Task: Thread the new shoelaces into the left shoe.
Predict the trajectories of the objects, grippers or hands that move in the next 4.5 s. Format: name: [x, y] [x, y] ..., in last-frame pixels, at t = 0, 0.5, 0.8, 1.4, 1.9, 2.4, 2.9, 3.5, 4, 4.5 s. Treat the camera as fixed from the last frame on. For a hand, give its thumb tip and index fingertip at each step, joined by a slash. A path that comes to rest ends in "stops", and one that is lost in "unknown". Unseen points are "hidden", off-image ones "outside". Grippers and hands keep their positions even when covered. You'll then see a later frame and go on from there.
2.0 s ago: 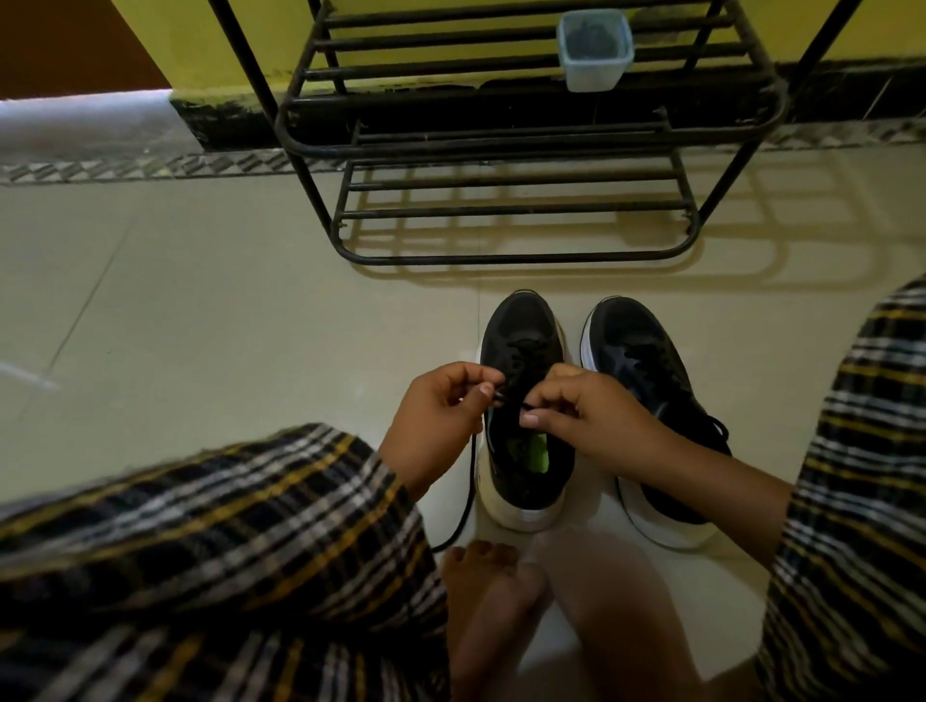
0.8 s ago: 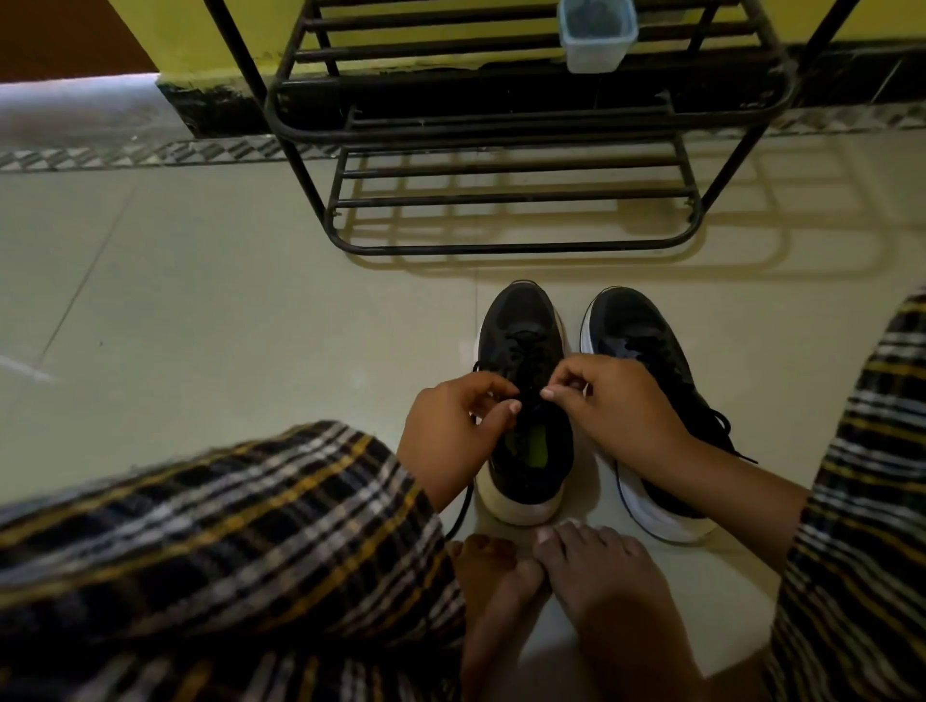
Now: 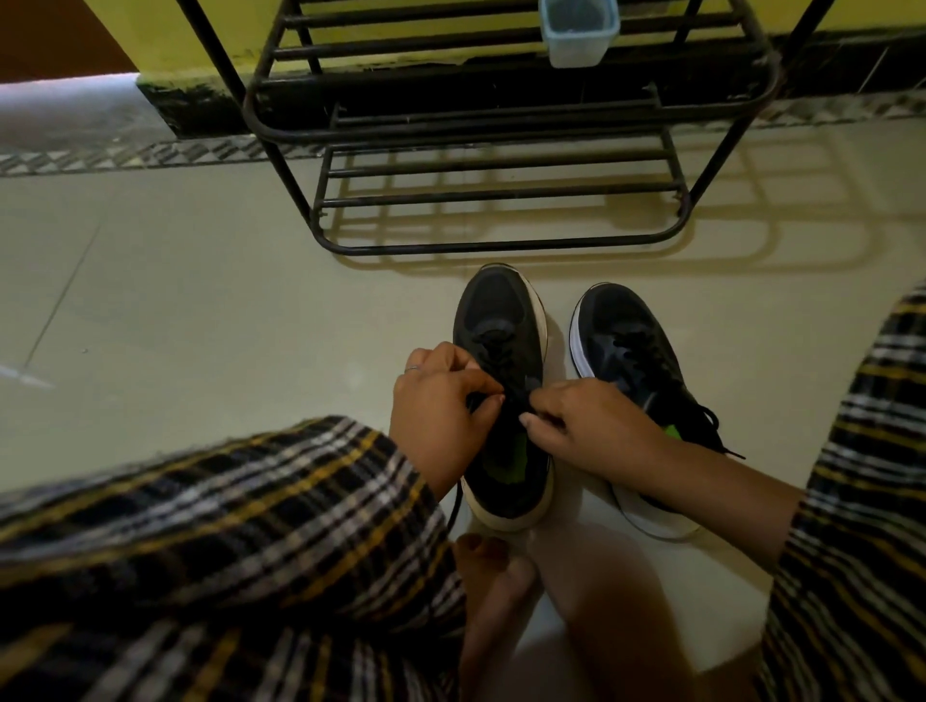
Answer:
black shoelace: [506, 385] [498, 386] [503, 387] [507, 387] [509, 373] [521, 361] [515, 369] [521, 361] [511, 375] [505, 369]
left hand: [499, 390]/[498, 383] [493, 389]/[494, 391] [497, 402]/[505, 418] [507, 381]/[510, 412] [514, 416]/[473, 370] [504, 431]/[451, 368] [501, 431]/[444, 367] [501, 431]/[452, 364] [499, 417]/[467, 387] [462, 368]/[493, 392]
right hand: [518, 414]/[557, 428] [505, 417]/[540, 427] [505, 424]/[514, 412] [513, 402]/[533, 410] [535, 370]/[531, 384] [575, 276]/[564, 298] [536, 369]/[536, 383] [557, 310]/[549, 329] [531, 391]/[546, 413] [532, 358]/[518, 371]

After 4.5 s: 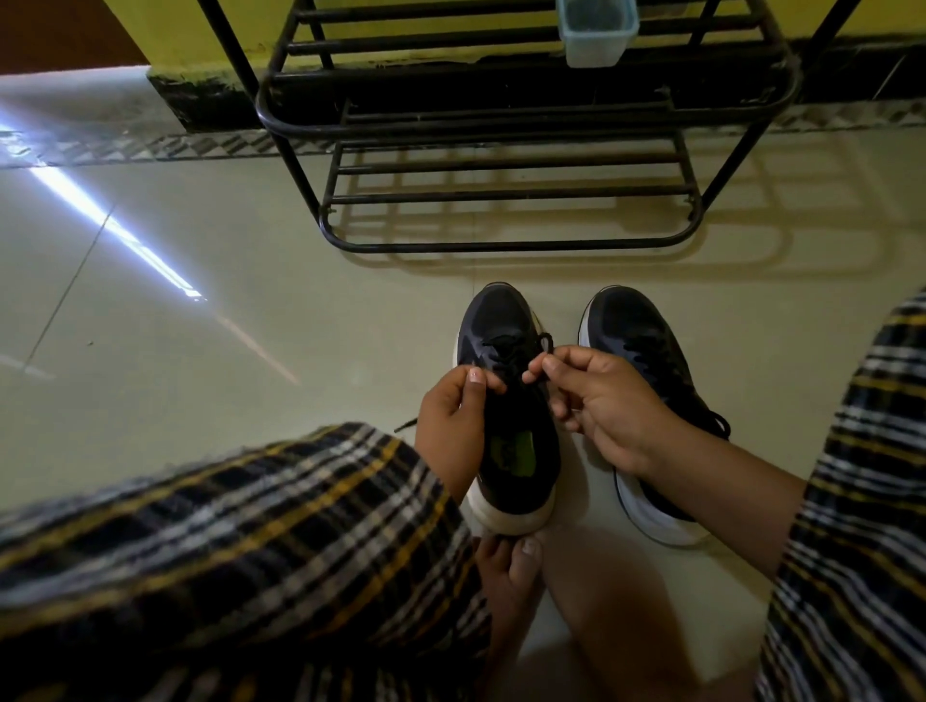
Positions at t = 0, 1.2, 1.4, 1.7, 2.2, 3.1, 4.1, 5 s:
left hand: [472, 368]/[502, 393] [430, 349]/[456, 355] [533, 383]/[545, 373] [518, 388]/[526, 359] [517, 396]/[503, 390] [435, 326]/[458, 346] [486, 402]/[480, 388] [438, 393]/[453, 382]
right hand: [543, 360]/[528, 372] [585, 343]/[562, 341] [506, 417]/[490, 366] [526, 379]/[513, 371] [527, 389]/[520, 390] [544, 349]/[553, 386] [516, 411]/[518, 381] [557, 385]/[558, 384]

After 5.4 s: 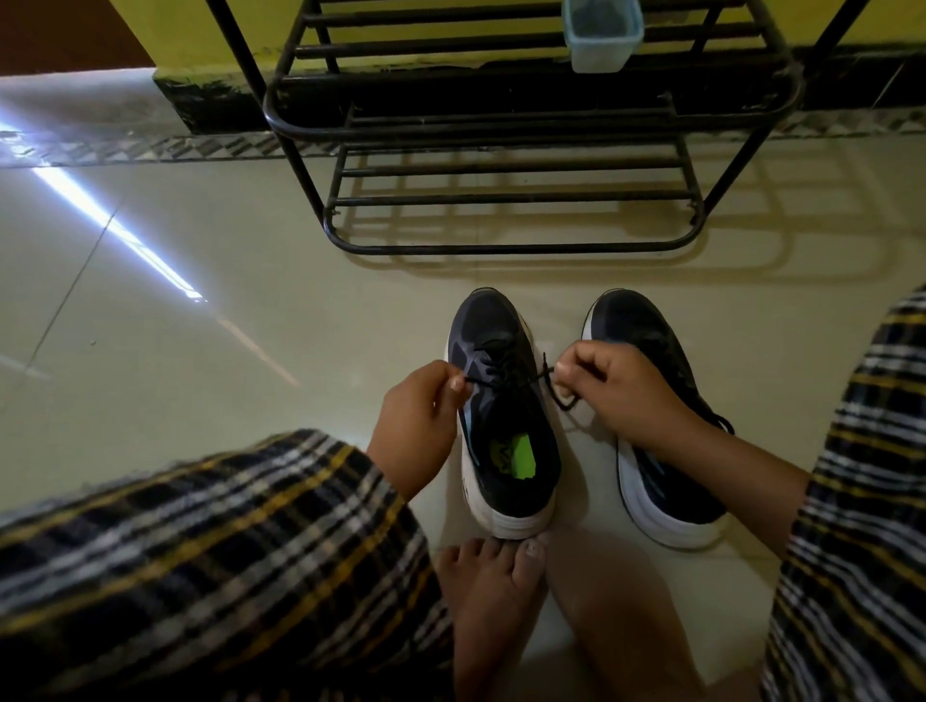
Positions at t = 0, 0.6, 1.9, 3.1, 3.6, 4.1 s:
black shoelace: [509, 378] [504, 366] [529, 352] [518, 352] [524, 353] [518, 359]
left hand: [454, 371]/[463, 392] [477, 363]/[507, 357] [506, 358]/[536, 347] [493, 343]/[524, 346] [517, 376]/[511, 355] [523, 367]/[519, 364]
right hand: [555, 362]/[557, 387] [532, 350]/[507, 354] [543, 358]/[519, 349] [535, 343]/[516, 338] [529, 354]/[540, 335] [536, 363]/[503, 354]

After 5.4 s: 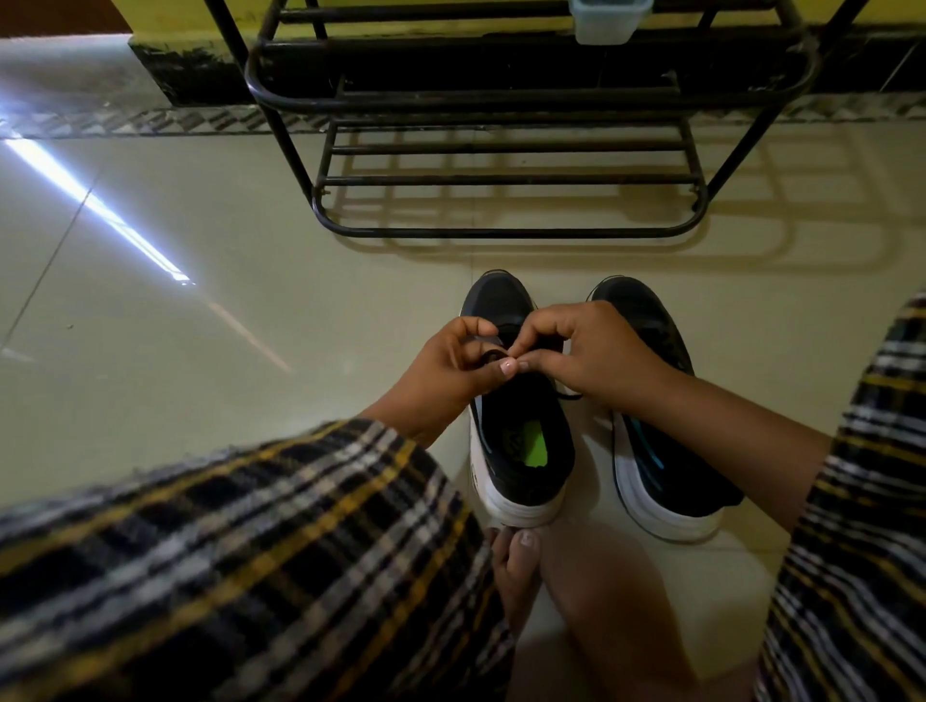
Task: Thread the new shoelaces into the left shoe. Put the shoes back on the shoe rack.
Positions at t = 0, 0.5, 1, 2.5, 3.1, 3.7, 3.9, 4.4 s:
black sneaker with white sole: [515, 400] [515, 400] [515, 400] [503, 397] [550, 396] [544, 362] [521, 286] hidden
black sneaker with white sole: [658, 411] [658, 411] [658, 411] [662, 408] [654, 406] [680, 382] [744, 303] hidden
black shoelace: [509, 355] [510, 354] [509, 357] [504, 362] [546, 357] [545, 316] [527, 221] hidden
left hand: [510, 366]/[502, 336] [507, 361]/[515, 327] [502, 357]/[527, 331] [506, 422]/[464, 394] [539, 436]/[518, 380] [524, 418]/[513, 349] [510, 507]/[519, 516] unknown
right hand: [511, 360]/[506, 356] [512, 363]/[520, 368] [510, 366]/[519, 373] [677, 403]/[703, 381] [672, 440]/[663, 433] [710, 444]/[654, 418] [782, 392]/[681, 348] unknown

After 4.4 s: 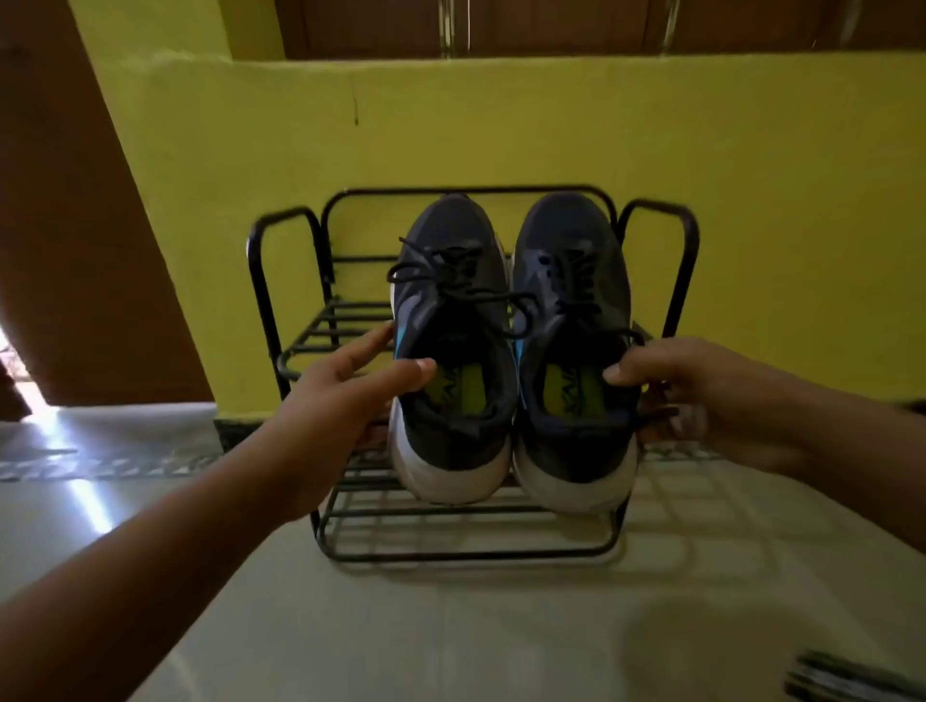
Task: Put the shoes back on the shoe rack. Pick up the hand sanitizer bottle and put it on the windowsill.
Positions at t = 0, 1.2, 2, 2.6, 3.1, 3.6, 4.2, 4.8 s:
black sneaker with white sole: [451, 347] [439, 345] [443, 332] [448, 322] [447, 320] [437, 319] stops
black sneaker with white sole: [573, 352] [516, 341] [515, 332] [516, 322] [515, 320] [500, 320] stops
left hand: [432, 373]/[419, 318] [420, 297]/[414, 322] [467, 352]/[429, 326] [471, 342]/[438, 315] [468, 333]/[406, 305] [620, 283]/[622, 279] [866, 400]/[864, 406] outside/[857, 652]
right hand: [591, 389]/[584, 387] [525, 300]/[520, 316] [490, 332]/[514, 317] [499, 326]/[516, 310] [508, 326]/[521, 318] [653, 296]/[651, 306] outside outside

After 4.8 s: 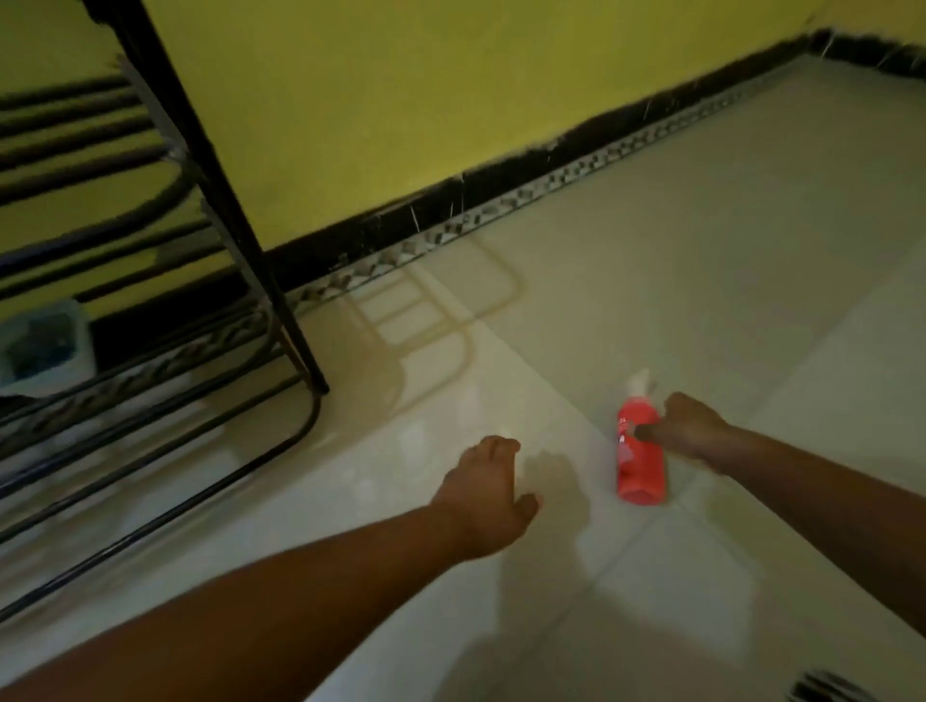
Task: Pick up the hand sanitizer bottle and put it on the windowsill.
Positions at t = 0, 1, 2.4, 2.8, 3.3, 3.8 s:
red hand sanitizer pump bottle: [639, 446] [572, 373] hidden hidden hidden outside
left hand: [540, 486]/[514, 430] [516, 482]/[519, 427] unknown
right hand: [627, 426]/[653, 421] [548, 375]/[559, 347] unknown

